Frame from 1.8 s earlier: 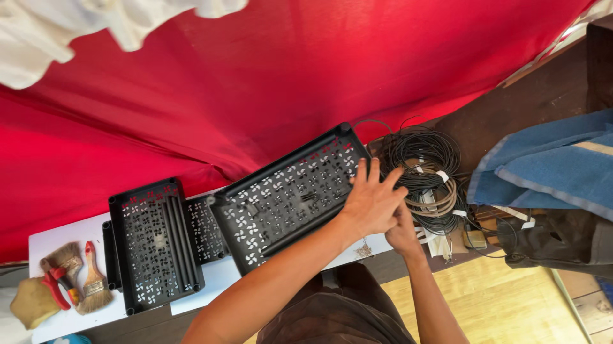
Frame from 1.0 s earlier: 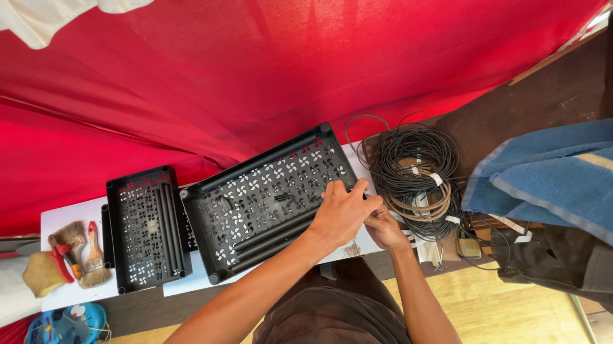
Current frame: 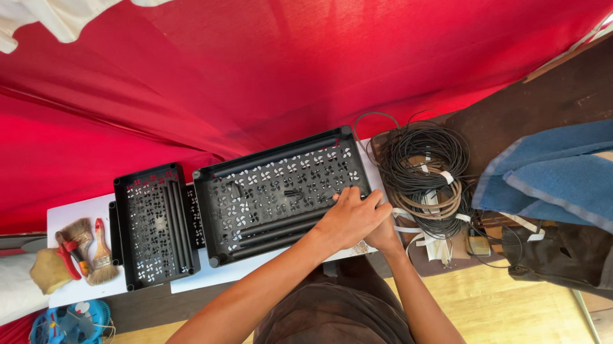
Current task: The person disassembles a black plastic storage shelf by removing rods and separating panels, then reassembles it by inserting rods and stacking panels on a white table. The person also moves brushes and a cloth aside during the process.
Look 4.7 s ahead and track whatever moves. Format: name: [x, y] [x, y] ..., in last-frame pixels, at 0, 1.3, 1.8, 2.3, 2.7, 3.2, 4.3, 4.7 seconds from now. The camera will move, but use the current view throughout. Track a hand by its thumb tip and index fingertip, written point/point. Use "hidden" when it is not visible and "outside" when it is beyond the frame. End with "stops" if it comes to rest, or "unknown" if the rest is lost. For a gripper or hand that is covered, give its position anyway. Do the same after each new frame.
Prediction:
black perforated shelf tray: [283, 196] [276, 203] [270, 202] [266, 202] [264, 197] [266, 198] [284, 208] [283, 225]
left hand: [368, 217]/[375, 211] [350, 142]/[328, 128] [341, 137]/[330, 133] [338, 140]/[329, 137] [341, 131]/[335, 125] [342, 135]/[334, 134] [178, 193]/[195, 183] [203, 203]/[214, 198]
right hand: [348, 215]/[347, 198] [329, 161]/[328, 141] [334, 142]/[329, 152] [334, 141]/[329, 148] [326, 151]/[330, 148] [332, 161]/[338, 138] [351, 198]/[350, 181] [358, 208]/[356, 189]

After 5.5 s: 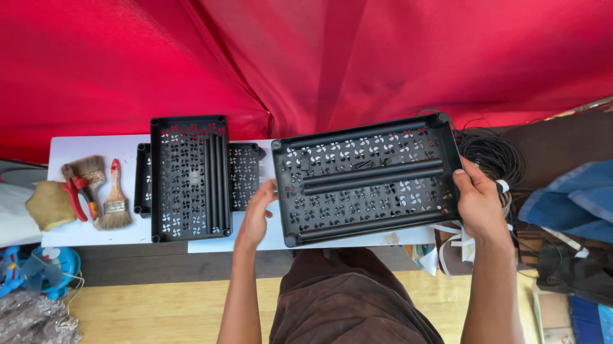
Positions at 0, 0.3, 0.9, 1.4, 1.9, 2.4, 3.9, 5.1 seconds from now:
black perforated shelf tray: [364, 180] [367, 173] [374, 163] [338, 162] [178, 184] [158, 178] [170, 171] [170, 171]
left hand: [271, 197]/[280, 184] [277, 222]/[290, 213] [278, 179]/[276, 169] [242, 182]/[236, 172] [70, 205]/[72, 195] [82, 189]/[82, 181] [265, 234]/[265, 229] [290, 216]/[279, 190]
right hand: [457, 171]/[448, 156] [457, 174]/[448, 158] [464, 160]/[452, 143] [429, 162]/[426, 142] [276, 181]/[280, 150] [229, 182]/[246, 158] [269, 219]/[272, 212] [283, 231]/[282, 228]

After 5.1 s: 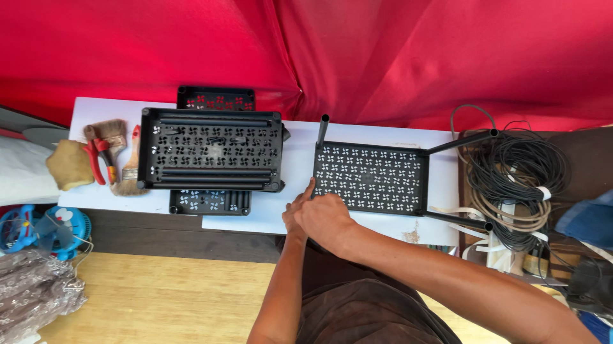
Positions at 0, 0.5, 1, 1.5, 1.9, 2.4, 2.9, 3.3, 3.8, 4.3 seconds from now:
black plastic rod: [322, 131] [322, 131] [322, 131] [322, 131] [322, 131] [318, 139] [314, 146] [370, 180] [373, 194] [373, 194]
left hand: [320, 208]/[311, 179] [313, 210]/[313, 178] [329, 212]/[313, 182] [326, 208]/[309, 176] [328, 177]/[307, 157] [322, 163]/[312, 150] [321, 163]/[310, 147] [320, 160]/[311, 146] [322, 159]/[303, 141] [386, 219]/[394, 180]
right hand: [322, 224]/[321, 221] [337, 232]/[331, 224] [365, 193]/[366, 190] [385, 205]/[382, 197] [348, 148]/[332, 124] [326, 147]/[323, 140] [345, 133]/[338, 126] [397, 186]/[396, 180] [393, 215]/[391, 209] [434, 211]/[455, 209]

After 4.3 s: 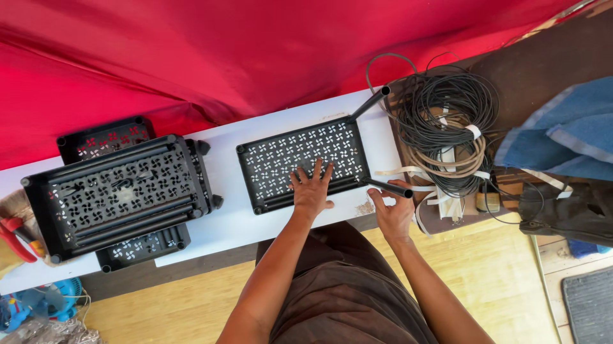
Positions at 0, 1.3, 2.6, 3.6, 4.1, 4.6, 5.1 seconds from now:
black perforated shelf tray: [304, 164] [304, 164] [304, 164] [304, 164] [295, 168] [300, 173] [331, 167]
black plastic rod: [389, 187] [391, 170] [322, 182] [322, 182] [322, 182] hidden hidden
black plastic rod: [370, 103] [370, 103] [376, 109] [327, 130] [286, 169] hidden hidden
left hand: [333, 207]/[331, 165] [334, 203]/[330, 165] [317, 168]/[305, 138] [296, 159]/[288, 145] [249, 204]/[233, 199] [263, 182]/[239, 175] [299, 180]/[291, 156]
right hand: [369, 190]/[390, 182] [378, 177]/[380, 166] [356, 112]/[376, 106] [330, 140]/[330, 125] [320, 144]/[315, 129] [353, 172]/[353, 162] [379, 196]/[380, 191]

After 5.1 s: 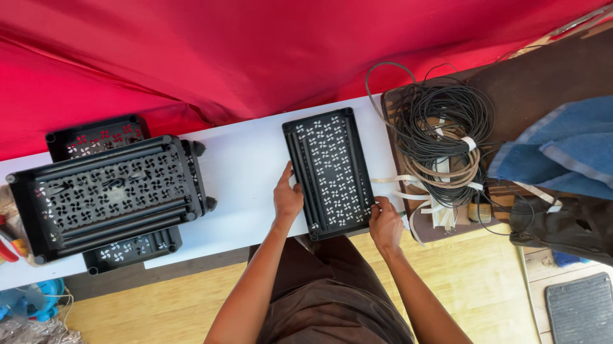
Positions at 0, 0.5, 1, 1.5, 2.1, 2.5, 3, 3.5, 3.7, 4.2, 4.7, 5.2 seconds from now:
black perforated shelf tray: [103, 199] [103, 199] [103, 199] [102, 211] [121, 200] [216, 204] [274, 185] [281, 179] [282, 182] [271, 186] stops
black perforated shelf tray: [329, 173] [350, 168] [354, 168] stops
black perforated shelf tray: [98, 137] [98, 137] [98, 137] [98, 137] [98, 137] [98, 137] [98, 137] [98, 137] [98, 137] [98, 137] [134, 192] [161, 192]
black shelf tray with wheels: [196, 177] [196, 177] [196, 177] [196, 177] [196, 177] [196, 177] [196, 177] [196, 177] [196, 177] [196, 177] [150, 187] [139, 187]
left hand: [296, 186]/[288, 161] [315, 178]/[309, 153] [289, 191]/[284, 176] [52, 259]/[11, 280] [50, 261]/[29, 252] [135, 222]/[112, 202] [246, 222]/[230, 191] [250, 208]/[241, 180] [252, 205]/[244, 180] [194, 230]/[194, 225] [77, 242]/[71, 248] [120, 240]/[147, 234]
right hand: [376, 205]/[377, 199] [382, 207]/[395, 192] [333, 209]/[341, 187] [188, 199]/[199, 176] [203, 199]/[207, 184] [276, 260]/[286, 241] [287, 250]/[289, 242] [281, 241]/[291, 234] [285, 239]/[291, 235] [260, 252]/[262, 253] [185, 232]/[198, 219] [226, 231]/[231, 221]

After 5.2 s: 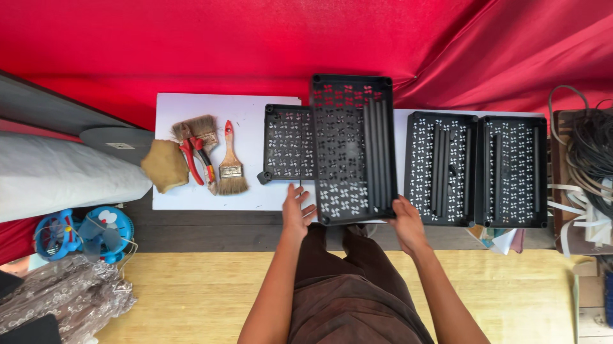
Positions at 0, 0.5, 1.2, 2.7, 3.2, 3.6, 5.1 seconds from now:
black perforated shelf tray: [352, 150] [427, 171] [404, 177] [381, 160] stops
black shelf tray with wheels: [302, 144] [317, 144] [244, 171] [320, 171] [338, 168] [339, 177] [307, 160]
paintbrush with red-tipped wooden handle: [230, 161] [230, 161] [230, 161] [230, 161] [241, 162] [236, 163] [243, 150]
worn paintbrush with dark handle: [196, 135] [196, 135] [196, 135] [196, 135] [207, 138] [213, 136] [225, 123]
red-handled pliers: [193, 157] [193, 157] [193, 157] [193, 157] [201, 157] [206, 155] [215, 138]
tan cloth pad: [166, 165] [166, 165] [166, 165] [166, 165] [166, 165] [177, 166] [188, 163]
left hand: [291, 185]/[302, 188] [337, 173]/[331, 177] [244, 206]/[248, 201] [279, 181]/[282, 173] [251, 173]/[212, 153] [247, 172]/[217, 147] [252, 163]/[228, 136]
right hand: [397, 202]/[392, 195] [464, 232]/[461, 225] [437, 224]/[433, 218] [350, 191]/[355, 184] [369, 184]/[367, 180] [374, 185]/[372, 178] [328, 173]/[325, 170]

